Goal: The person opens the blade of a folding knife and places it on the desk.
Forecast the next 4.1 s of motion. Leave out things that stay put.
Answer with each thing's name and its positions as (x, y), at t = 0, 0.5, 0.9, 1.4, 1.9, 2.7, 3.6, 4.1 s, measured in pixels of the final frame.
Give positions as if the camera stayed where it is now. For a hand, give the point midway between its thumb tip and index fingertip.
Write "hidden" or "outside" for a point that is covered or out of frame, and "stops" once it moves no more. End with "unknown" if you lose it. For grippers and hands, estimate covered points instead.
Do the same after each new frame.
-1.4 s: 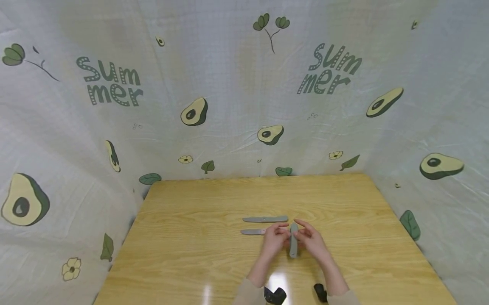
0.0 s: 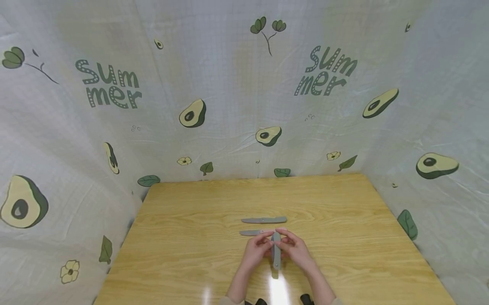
gray-green folding knife: (277, 251) (275, 251) (274, 251) (275, 248) (274, 245) (272, 232) (272, 228) (270, 226)
left hand: (276, 241) (274, 241) (274, 240) (265, 234) (259, 231) (249, 228) stops
right hand: (278, 239) (279, 239) (279, 240) (286, 235) (290, 232) (295, 229) (298, 228) (300, 226)

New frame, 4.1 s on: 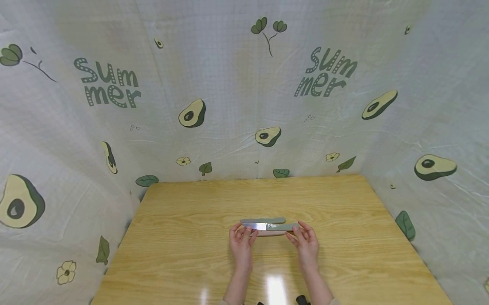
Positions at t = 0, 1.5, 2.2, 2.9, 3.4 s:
gray-green folding knife: (270, 227) (267, 237) (266, 245) (266, 249) (267, 249)
left hand: (246, 228) (243, 244) (243, 251) (244, 256) (244, 256)
right hand: (299, 227) (296, 241) (294, 248) (294, 251) (294, 252)

